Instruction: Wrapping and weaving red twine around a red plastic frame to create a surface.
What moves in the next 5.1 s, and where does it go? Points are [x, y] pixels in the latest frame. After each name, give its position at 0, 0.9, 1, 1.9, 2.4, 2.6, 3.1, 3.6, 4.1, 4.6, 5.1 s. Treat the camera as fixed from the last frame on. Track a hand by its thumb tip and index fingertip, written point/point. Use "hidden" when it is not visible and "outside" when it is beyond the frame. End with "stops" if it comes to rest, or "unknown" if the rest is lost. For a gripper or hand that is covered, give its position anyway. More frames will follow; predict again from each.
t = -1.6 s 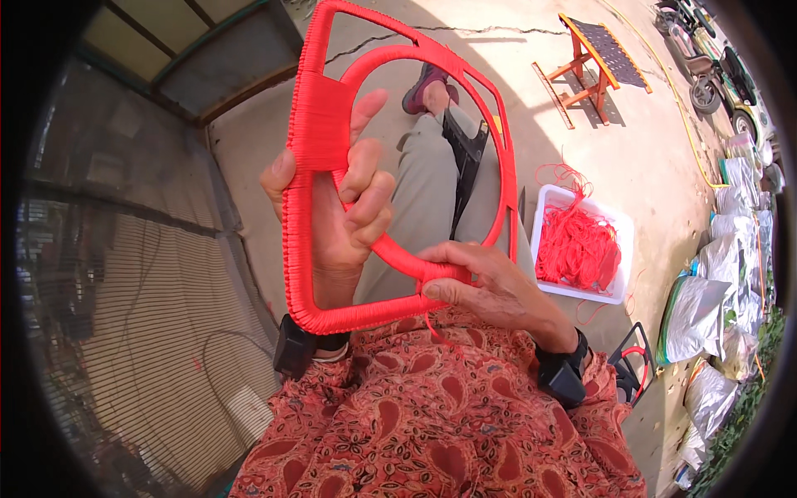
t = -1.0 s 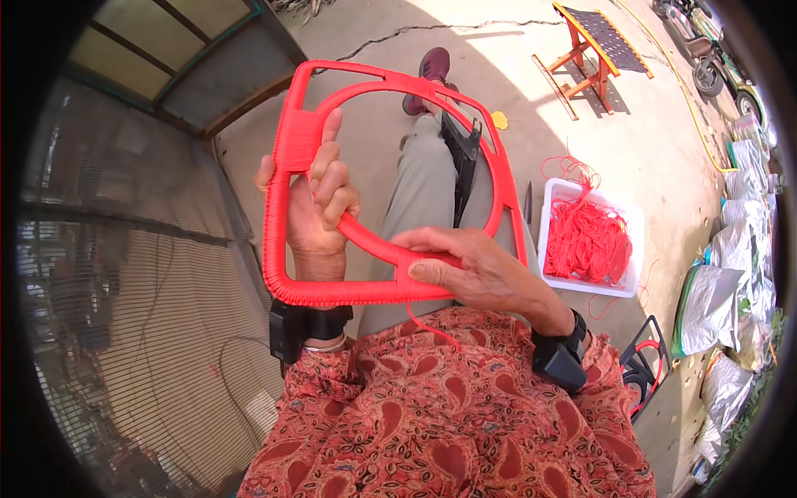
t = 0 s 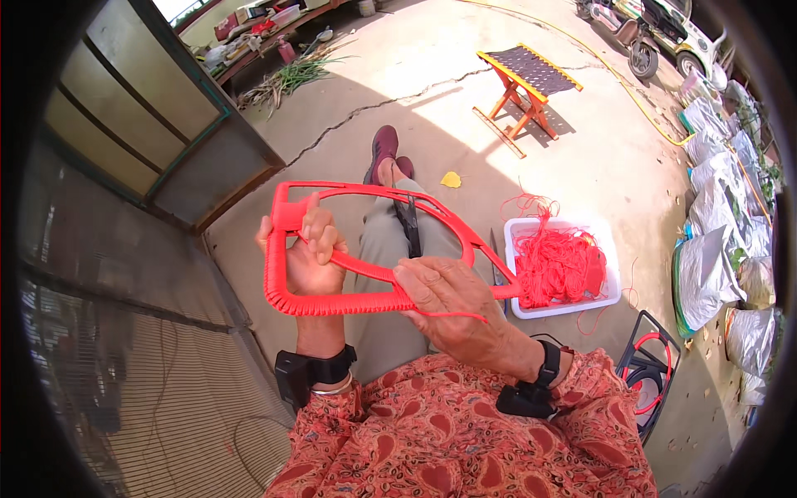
red twine-wrapped square frame with inner ring: [389, 245] [368, 220] [343, 218] [358, 202] [349, 208] [345, 208] [400, 253] [408, 269] [414, 265] [425, 261] [424, 264]
left hand: [264, 217]/[316, 187] [198, 216]/[263, 161] [178, 227]/[242, 161] [230, 236]/[286, 195] [226, 252]/[286, 216] [242, 241]/[284, 217] [330, 267]/[369, 252] [341, 307]/[367, 301] [351, 320]/[369, 302] [360, 305]/[376, 300] [344, 305]/[369, 307]
right hand: [409, 314]/[403, 268] [473, 309]/[489, 273] [521, 257]/[537, 222] [503, 205]/[488, 222] [493, 197]/[475, 216] [486, 191]/[471, 210] [384, 235]/[375, 231] [381, 221]/[365, 226] [388, 218]/[373, 220] stops

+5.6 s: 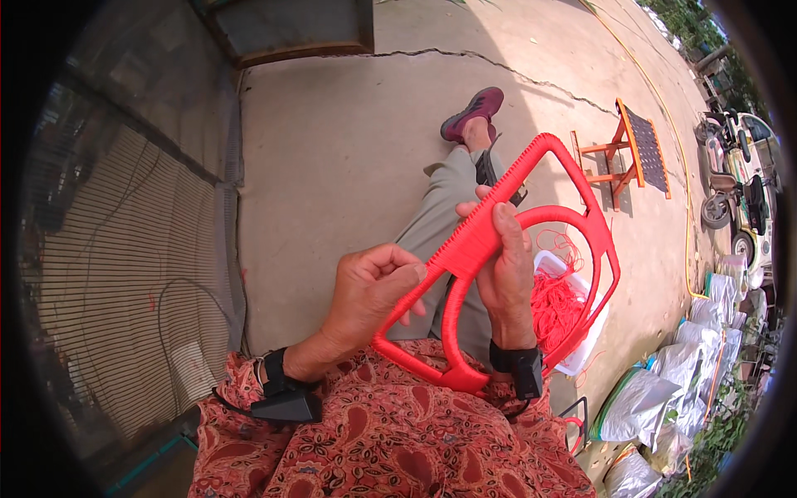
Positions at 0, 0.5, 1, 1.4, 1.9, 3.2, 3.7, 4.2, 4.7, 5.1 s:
left hand: [423, 267]/[426, 272] [423, 264]/[427, 268] [423, 271]/[425, 265] [422, 270]/[425, 263] [421, 269]/[424, 263] [405, 240]/[427, 262] [376, 267]/[404, 296] [388, 284]/[410, 298] [408, 295]/[418, 295] [401, 281]/[421, 289]

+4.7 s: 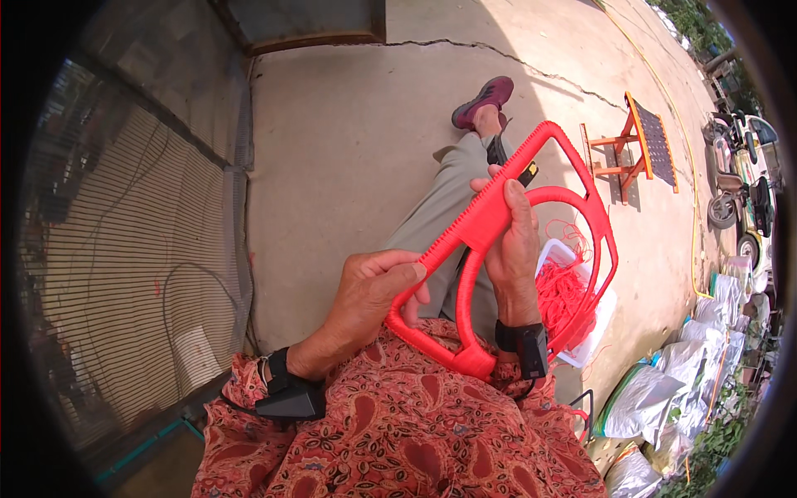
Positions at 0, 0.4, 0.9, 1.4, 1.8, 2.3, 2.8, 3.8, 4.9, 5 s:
red twine-wrapped square frame with inner ring: [516, 256] [517, 258] [515, 257] [517, 259] [517, 259] [522, 261] [526, 261] [528, 241] [515, 235] [516, 232]
left hand: [421, 268]/[431, 269] [414, 254]/[434, 264] [425, 261]/[435, 270] [423, 261]/[438, 269] [430, 260]/[438, 266] [383, 259]/[417, 280] [406, 287]/[417, 286] [480, 148]/[488, 150] [419, 201]/[429, 209] [418, 197]/[429, 207]

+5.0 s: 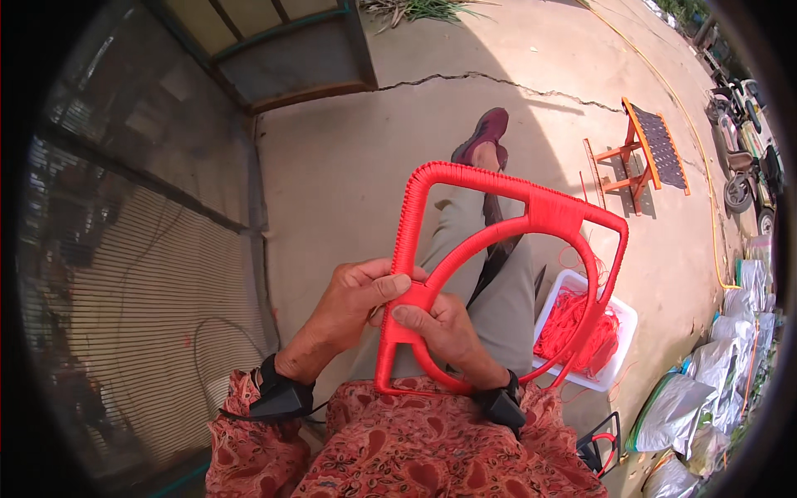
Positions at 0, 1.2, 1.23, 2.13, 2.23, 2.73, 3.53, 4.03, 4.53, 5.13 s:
red twine-wrapped square frame with inner ring: [502, 295] [501, 292] [500, 294] [498, 293] [494, 293] [495, 290] [493, 288] [492, 281] [481, 276] [485, 276]
left hand: [402, 276]/[417, 280] [397, 279]/[406, 275] [395, 280]/[404, 276] [396, 271]/[405, 269] [394, 272]/[403, 271] [397, 262]/[406, 262] [400, 251]/[409, 249] [384, 226]/[398, 224] [380, 217]/[392, 217] [422, 198]/[434, 207]
right hand: [401, 312]/[387, 311] [391, 310]/[383, 304] [389, 310]/[383, 304] [391, 304]/[386, 294] [390, 306]/[384, 294] [392, 299]/[386, 293] [402, 290]/[393, 279] [418, 287]/[433, 294] [435, 277]/[443, 295] [432, 281]/[434, 291]

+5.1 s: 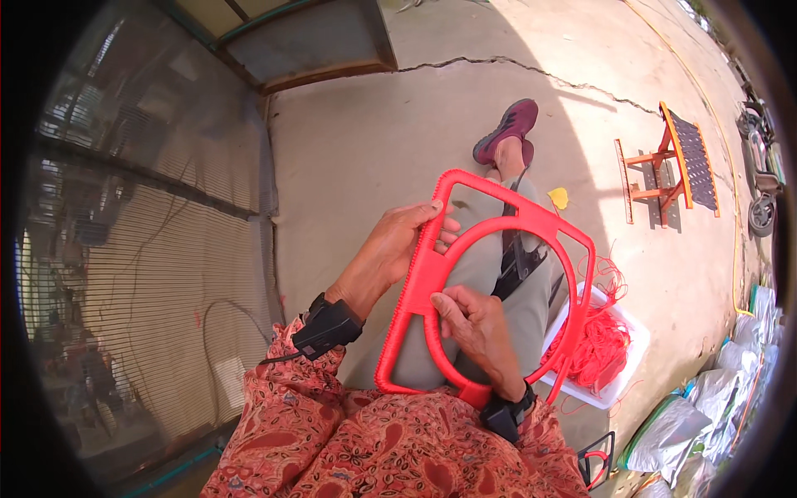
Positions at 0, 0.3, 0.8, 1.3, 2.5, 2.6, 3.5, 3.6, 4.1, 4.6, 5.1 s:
red twine-wrapped square frame with inner ring: [496, 296] [507, 299] [535, 333] [528, 337] [517, 322] [522, 318] [520, 330] [522, 332] [504, 328] [497, 353] [472, 389]
left hand: [435, 205]/[448, 213] [441, 208]/[456, 214] [424, 285]/[448, 269] [417, 298]/[433, 290] [408, 269]/[420, 276] [410, 267]/[421, 271] [415, 294]/[420, 288] [414, 284]/[421, 278] [428, 275]/[428, 281] [415, 306]/[429, 288] [376, 304]/[434, 282]
right hand: [438, 299]/[440, 307] [435, 307]/[429, 300] [399, 335]/[389, 326] [397, 339]/[387, 337] [390, 333]/[381, 330] [390, 331]/[381, 323] [390, 333]/[381, 325] [387, 330]/[380, 326] [401, 331]/[392, 327] [396, 342]/[389, 337] [375, 370]/[371, 355]

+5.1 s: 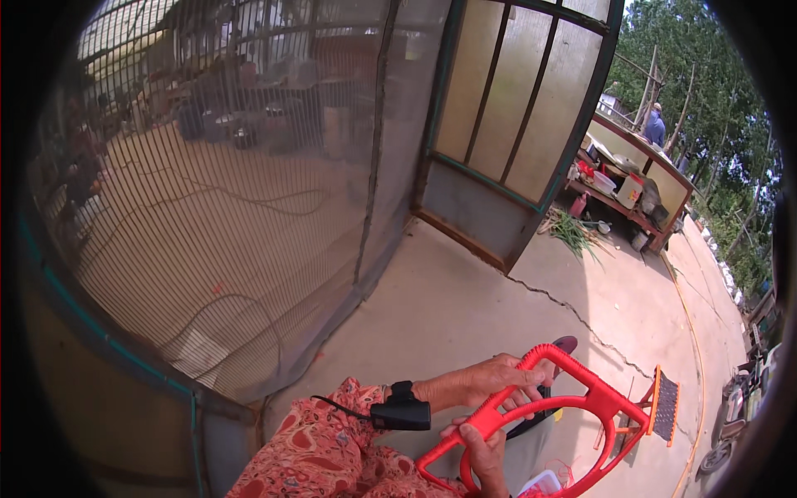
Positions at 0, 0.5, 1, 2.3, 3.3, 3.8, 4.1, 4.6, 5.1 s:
red twine-wrapped square frame with inner ring: [538, 442] [544, 367] [578, 402] [572, 432] [572, 435] [562, 433] [542, 433] [539, 433] [523, 424]
left hand: [544, 369]/[547, 381] [494, 297]/[506, 309] [518, 347]/[530, 354] [509, 396]/[516, 397] [489, 419]/[491, 422] [488, 400]/[492, 400] [505, 385]/[505, 392] [498, 395]/[495, 398] [472, 385]/[471, 391]
right hand: [465, 426]/[458, 420] [542, 451]/[533, 440] [573, 473]/[558, 463] outside/[569, 497] outside outside outside [565, 495]/outside [551, 481]/[535, 487]

